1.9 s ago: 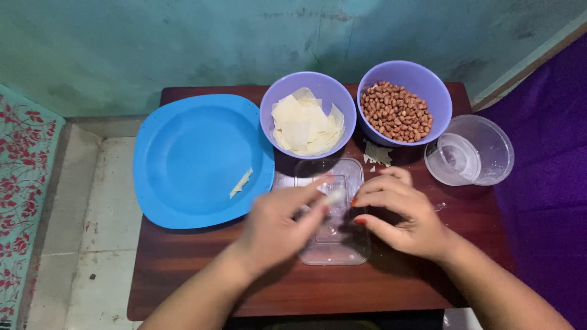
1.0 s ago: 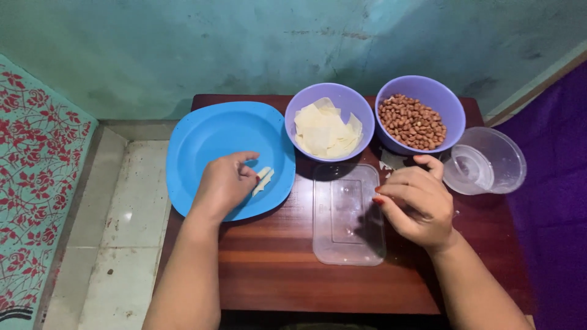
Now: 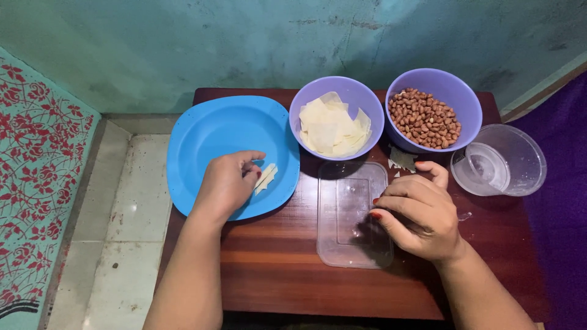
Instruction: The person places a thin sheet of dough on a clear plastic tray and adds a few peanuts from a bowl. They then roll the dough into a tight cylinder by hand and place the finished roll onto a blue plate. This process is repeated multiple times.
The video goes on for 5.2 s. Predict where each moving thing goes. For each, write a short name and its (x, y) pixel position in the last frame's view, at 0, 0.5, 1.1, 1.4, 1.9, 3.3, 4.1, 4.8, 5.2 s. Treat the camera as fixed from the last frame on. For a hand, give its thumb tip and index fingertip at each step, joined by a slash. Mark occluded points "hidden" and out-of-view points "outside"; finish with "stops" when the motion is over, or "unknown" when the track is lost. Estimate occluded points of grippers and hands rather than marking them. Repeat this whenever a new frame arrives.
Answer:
thin dough sheet: hidden hidden hidden (333, 123) (363, 218) (364, 217) (363, 206) (362, 204) (360, 202)
left hand: (252, 174)/(260, 157) (248, 167)/(255, 151) (339, 130)/(346, 119) (337, 132)/(339, 133) (346, 210)/(355, 208) (355, 201)/(354, 199) (356, 206)/(358, 204) (349, 201)/(347, 203) (341, 198)/(351, 190)
right hand: (371, 207)/(375, 208) (369, 213)/(370, 208) (378, 217)/(381, 212) (391, 202)/(388, 197) (372, 212)/(365, 184) (376, 213)/(368, 199) (393, 199)/(375, 199) (399, 202)/(381, 205) (396, 205)/(379, 208)

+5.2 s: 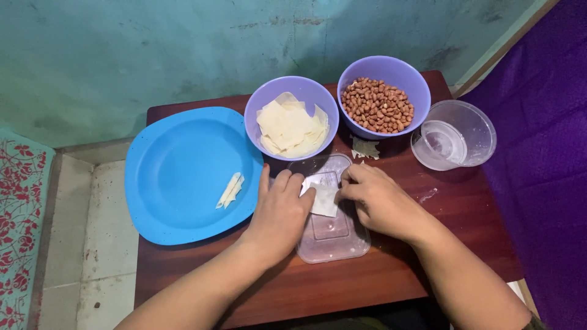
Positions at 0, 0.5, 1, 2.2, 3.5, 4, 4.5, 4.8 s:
thin dough sheet: (323, 199) (326, 200) (330, 199) (333, 192) stops
left hand: (304, 199)/(312, 189) (308, 201)/(317, 192) (324, 212)/(325, 202) (332, 206)/(328, 193) (336, 216)/(329, 199) (336, 215)/(329, 199) (337, 220)/(331, 200) (337, 221)/(333, 199)
right hand: (357, 195)/(343, 201) (356, 193)/(342, 198) (395, 180)/(380, 164) (384, 99)/(377, 85) (429, 79)/(409, 64) (410, 104)/(397, 94) (396, 115)/(385, 108) (382, 116)/(365, 110)

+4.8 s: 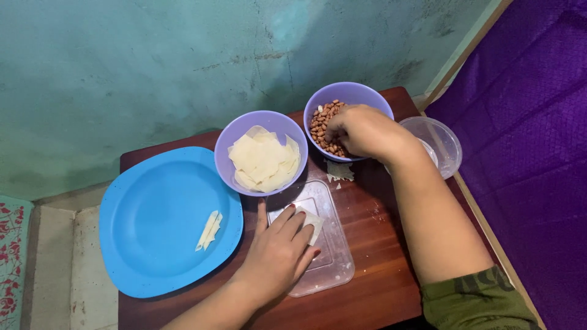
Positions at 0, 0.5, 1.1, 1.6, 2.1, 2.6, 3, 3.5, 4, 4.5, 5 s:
thin dough sheet: (312, 224) (309, 225) (302, 234) (299, 222) stops
a few peanuts: (336, 139) (369, 149) (353, 200) (342, 233) (341, 232) hidden hidden hidden hidden hidden hidden
left hand: (317, 250)/(311, 229) (315, 253)/(315, 224) (307, 253)/(303, 227) (304, 247)/(303, 238) (307, 249)/(302, 239) (305, 246)/(303, 238) (306, 243)/(303, 238) (304, 240)/(303, 233) (309, 245)/(303, 231) (301, 236)/(299, 235) (301, 235)/(298, 237)
right hand: (350, 141)/(333, 137) (347, 162)/(338, 152) (313, 239)/(307, 233) (318, 236)/(310, 233) (317, 236)/(311, 232) (323, 234)/(309, 230) (317, 237)/(309, 231) (321, 240)/(311, 232) (315, 236)/(310, 231) stops

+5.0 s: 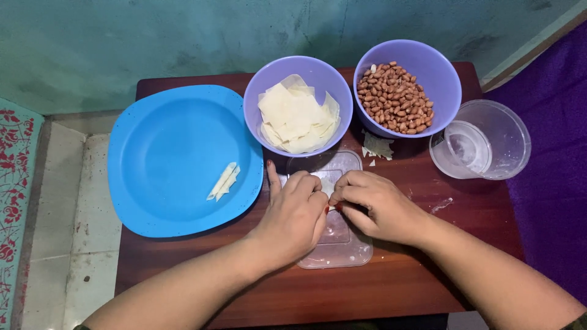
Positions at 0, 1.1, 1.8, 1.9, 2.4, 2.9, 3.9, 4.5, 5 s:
thin dough sheet: (327, 192) (328, 197) (329, 199) (329, 200) (327, 198) (327, 197) (328, 199) (331, 201) (334, 207)
left hand: (325, 205)/(320, 207) (329, 215)/(326, 208) (329, 218)/(326, 210) (329, 218)/(327, 210) (327, 216)/(323, 212) (328, 217)/(322, 213) (327, 218)/(326, 208) (327, 215)/(326, 206) (335, 218)/(330, 216)
right hand: (341, 207)/(339, 205) (340, 215)/(338, 209) (348, 217)/(338, 207) (349, 219)/(340, 207) (341, 217)/(337, 210) (340, 217)/(338, 210) (340, 218)/(337, 209) (341, 218)/(341, 206) (361, 214)/(339, 209)

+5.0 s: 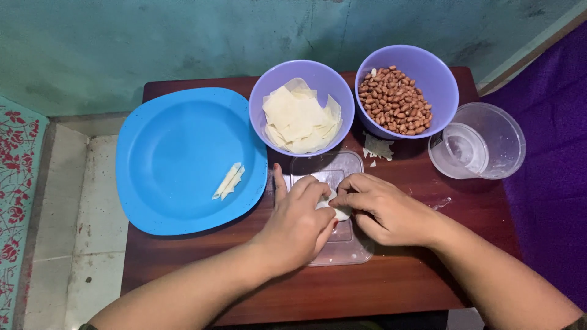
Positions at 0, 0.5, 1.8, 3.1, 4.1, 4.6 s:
left hand: (334, 218)/(329, 215) (334, 228)/(330, 224) (328, 229)/(330, 225) (332, 230)/(330, 223) (333, 230)/(331, 229) (332, 225)/(327, 224)
right hand: (361, 213)/(338, 209) (346, 215)/(337, 205) (353, 227)/(342, 219) (348, 225)/(341, 223) (345, 228)/(343, 225) (344, 225)/(338, 223)

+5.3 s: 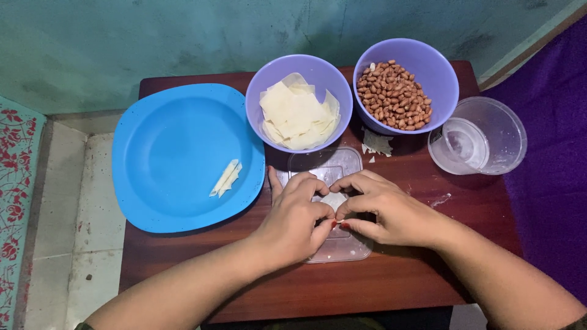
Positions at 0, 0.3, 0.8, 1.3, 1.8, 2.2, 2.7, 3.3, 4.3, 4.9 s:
thin dough sheet: (334, 204) (333, 203) (332, 201) (332, 200) (335, 204) (334, 203) (336, 201) (337, 205) (344, 215) (347, 221)
left hand: (331, 222)/(327, 221) (332, 221)/(327, 220) (332, 219)/(327, 216) (332, 217)/(328, 213) (334, 222)/(329, 217) (333, 212)/(327, 213) (333, 213)/(330, 209) (334, 213)/(330, 207) (333, 219)/(328, 216) (341, 230)/(338, 219)
right hand: (344, 225)/(339, 221) (341, 224)/(338, 217) (340, 221)/(340, 216) (340, 219)/(340, 214) (345, 222)/(344, 213) (344, 215)/(342, 209) (345, 213)/(342, 207) (345, 214)/(346, 210) (388, 218)/(377, 209) (358, 239)/(361, 205)

